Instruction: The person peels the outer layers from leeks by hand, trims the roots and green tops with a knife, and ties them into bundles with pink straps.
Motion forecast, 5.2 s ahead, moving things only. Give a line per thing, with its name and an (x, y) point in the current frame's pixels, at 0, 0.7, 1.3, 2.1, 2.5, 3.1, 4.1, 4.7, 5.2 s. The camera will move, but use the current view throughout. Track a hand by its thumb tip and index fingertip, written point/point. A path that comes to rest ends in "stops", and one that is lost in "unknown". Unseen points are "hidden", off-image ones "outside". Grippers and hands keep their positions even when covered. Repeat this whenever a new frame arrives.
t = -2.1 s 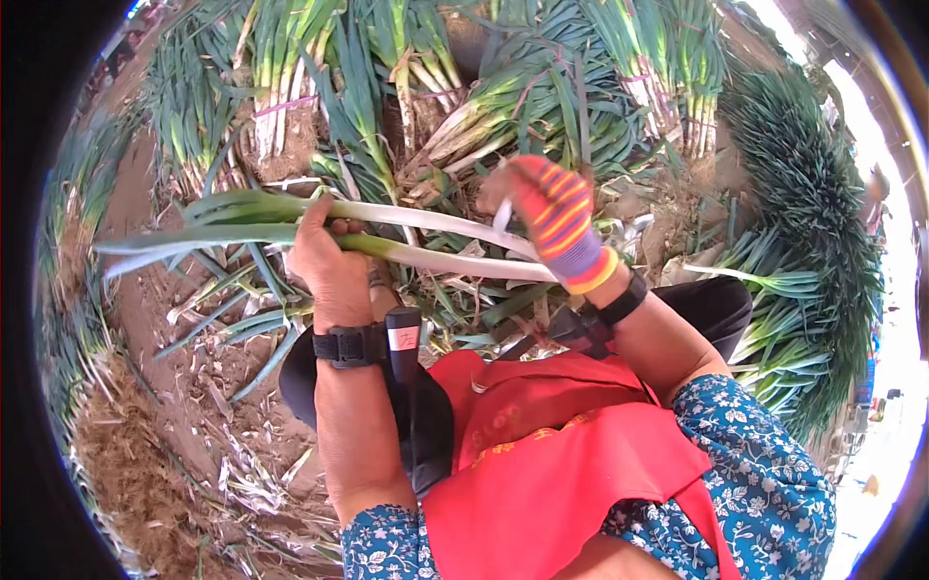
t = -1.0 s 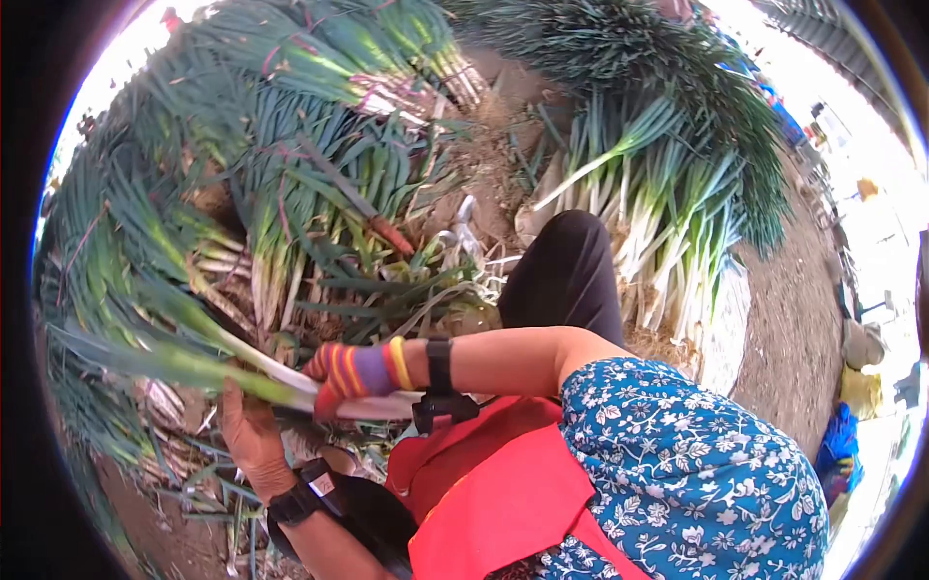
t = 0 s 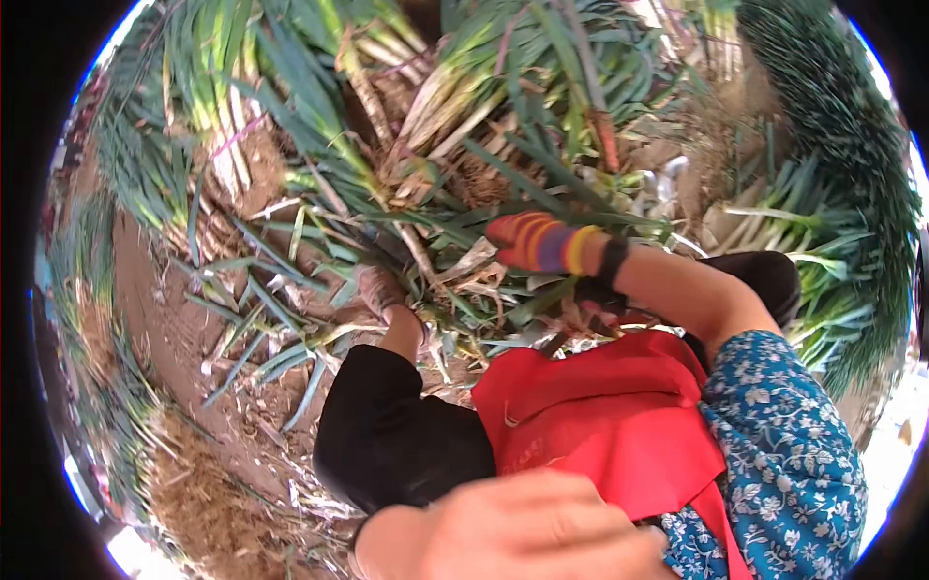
thick leek with broad green leaves: (370, 186) (369, 184) (433, 275) (363, 275) (356, 286) (362, 267) (344, 309) (353, 324) (326, 352)
left hand: outside (336, 311)/(351, 295) (365, 246)/(379, 219) (299, 291)/(306, 281) (273, 318)/(288, 317) (283, 296)/(299, 287) (199, 353)/(230, 373) (320, 376)/(348, 405) (218, 372)/(242, 405)
right hand: (500, 254)/(491, 234) (448, 255)/(451, 237) (597, 383)/(570, 350) (415, 247)/(412, 229) (498, 327)/(484, 268) (412, 350)/(400, 337) (660, 207)/(660, 185) (591, 251)/(590, 238) (573, 286)/(560, 236)

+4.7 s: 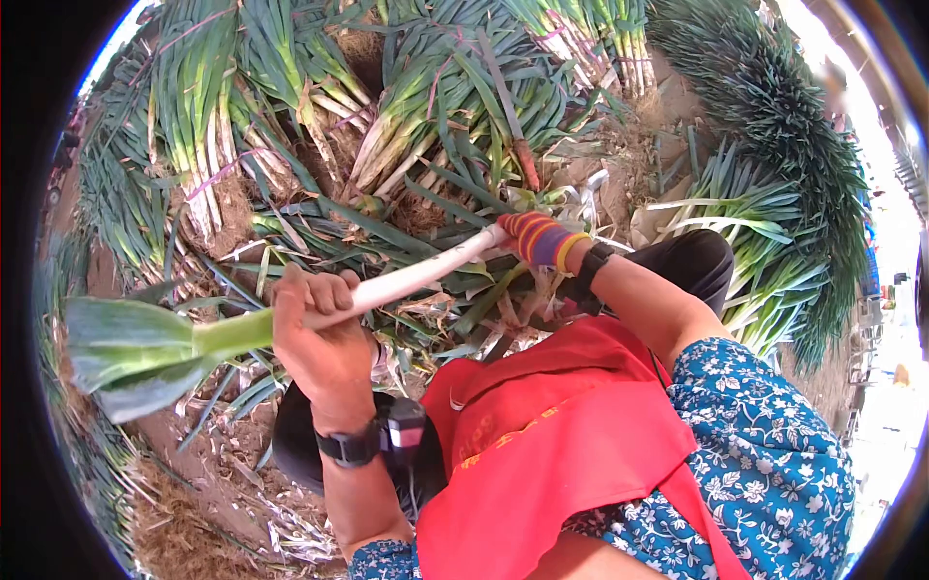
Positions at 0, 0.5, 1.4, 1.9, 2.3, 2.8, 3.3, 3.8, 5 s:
thick leek with broad green leaves: (312, 310) (288, 317) (296, 271) (326, 281) (306, 284) (294, 236) (385, 205) (765, 183) hidden
bunch of pale peelings and leaves: (530, 289) (530, 289) (530, 289) (530, 289) (530, 289) (530, 289) (530, 289) (530, 289) (479, 292)
left hand: (285, 272)/(301, 305) (207, 299)/(220, 332) (277, 235)/(286, 257) (270, 234)/(281, 258) (271, 245)/(284, 245) (356, 227)/(353, 206) (444, 215)/(440, 211) (412, 190)/(414, 191) (465, 349)/(452, 336)
right hand: (508, 243)/(506, 232) (479, 249)/(464, 213) (525, 392)/(539, 372) (508, 297)/(472, 288) (517, 306)/(503, 284) (396, 266)/(391, 222) (466, 324)/(443, 285) (753, 184)/(753, 188) (502, 270)/(491, 259)

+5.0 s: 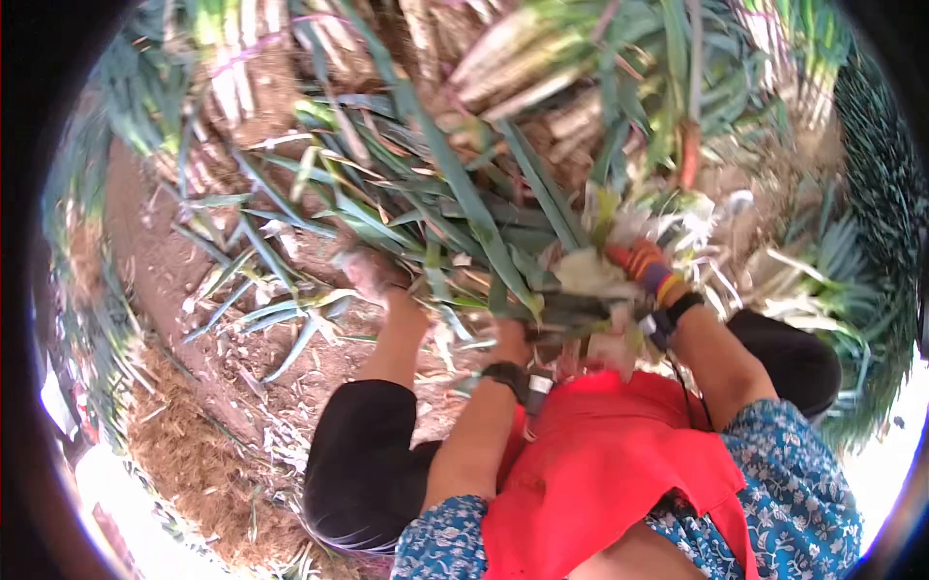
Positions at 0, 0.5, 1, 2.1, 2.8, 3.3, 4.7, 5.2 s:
bunch of pale peelings and leaves: (581, 297) (342, 321) (125, 305) (201, 241) (201, 241) (201, 241) hidden hidden
bunch of loose green leaves: (392, 167) (392, 167) (392, 167) (366, 183) (373, 259) (394, 294) hidden hidden
large leek with yellowish outer skin: hidden hidden hidden hidden hidden hidden (757, 403) (661, 516)
left hand: (535, 345)/(524, 318) (285, 283)/(308, 274) (274, 340)/(269, 318) (369, 227)/(377, 238) (417, 304)/(420, 297) (453, 394)/(446, 375) (809, 381)/(812, 343) (585, 562)/(562, 536)
right hand: (610, 268)/(602, 247) (255, 299)/(246, 255) (390, 294)/(393, 250) (391, 217)/(388, 186) (415, 324)/(405, 287) (423, 239)/(424, 220) (756, 512)/(811, 486) (678, 493)/(676, 468)

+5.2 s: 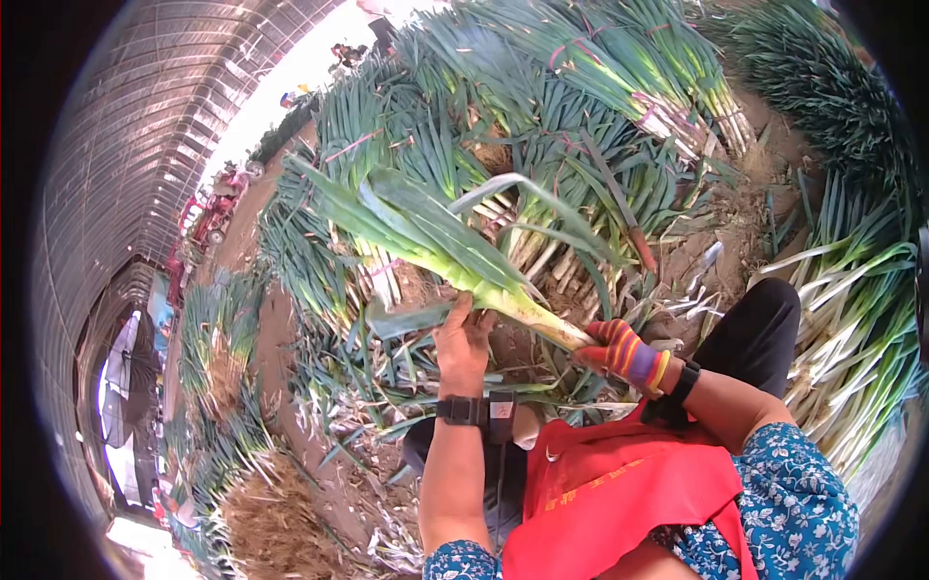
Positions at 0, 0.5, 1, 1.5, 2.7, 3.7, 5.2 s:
large leek with yellowish outer skin: (486, 290) (508, 274) (476, 316) (459, 341) (452, 343) (452, 346) (453, 351)
left hand: (468, 302)/(461, 293) (512, 336)/(507, 326) (476, 305)/(472, 293) (445, 327)/(445, 320) (451, 327)/(457, 326) (414, 333)/(429, 326) (412, 327)/(435, 318)
right hand: (576, 356)/(575, 348) (577, 336)/(582, 323) (515, 305)/(512, 303) (639, 354)/(645, 350) (484, 366)/(473, 351) (514, 357)/(514, 335) (486, 352)/(480, 343)

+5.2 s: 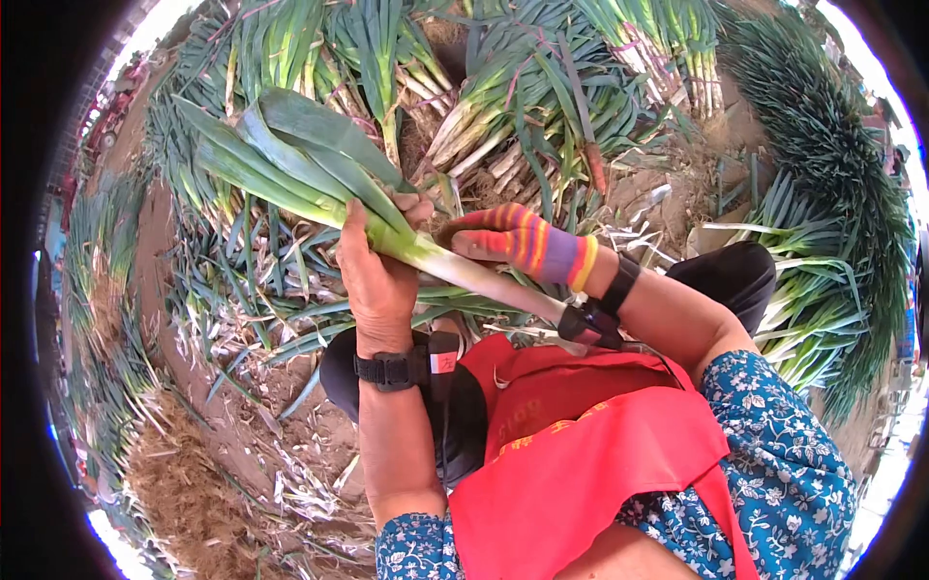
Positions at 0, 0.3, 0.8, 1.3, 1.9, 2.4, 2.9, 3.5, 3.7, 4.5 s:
large leek with yellowish outer skin: (414, 251) (411, 253) (385, 265) (388, 260) (460, 256) (454, 270) (412, 277) (530, 236) (591, 197) (815, 250)
left hand: (350, 207)/(387, 195) (349, 206)/(387, 192) (317, 227)/(344, 217) (314, 233)/(335, 223) (428, 218)/(434, 239) (437, 233)/(438, 242) (392, 246)/(393, 256) (550, 209)/(566, 221) (623, 244)/(625, 256) (653, 292)/(654, 256)
right hand: (462, 256)/(447, 241) (438, 229)/(429, 221) (583, 295)/(577, 277) (584, 290)/(590, 267) (542, 256)/(502, 241) (594, 324)/(553, 318) (729, 300)/(702, 267) (522, 205)/(511, 209) (566, 170)/(558, 172) (835, 216)/(839, 225)

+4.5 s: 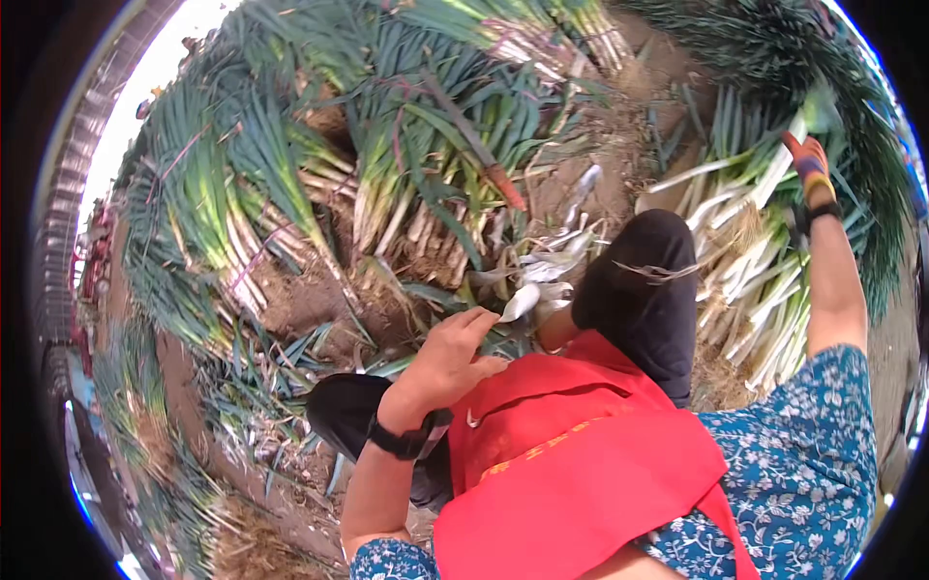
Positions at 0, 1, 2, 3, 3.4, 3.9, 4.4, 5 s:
leek with long green leaves: (316, 236) (315, 234) (308, 292) (282, 311) (250, 260) (260, 316) (278, 324) (266, 348)
left hand: (502, 358)/(500, 316) (299, 310)/(306, 307) (285, 283)/(284, 269) (249, 319)/(250, 305) (348, 325)/(350, 315) (250, 315)/(257, 302) (272, 314)/(277, 309) (256, 341)/(257, 333)
right hand: (778, 126)/(790, 133) (317, 257)/(332, 243) (327, 313)/(324, 292) (386, 365)/(387, 340) (335, 334)/(337, 295) (371, 340)/(369, 314) (352, 323)/(352, 310) (506, 286)/(517, 270)

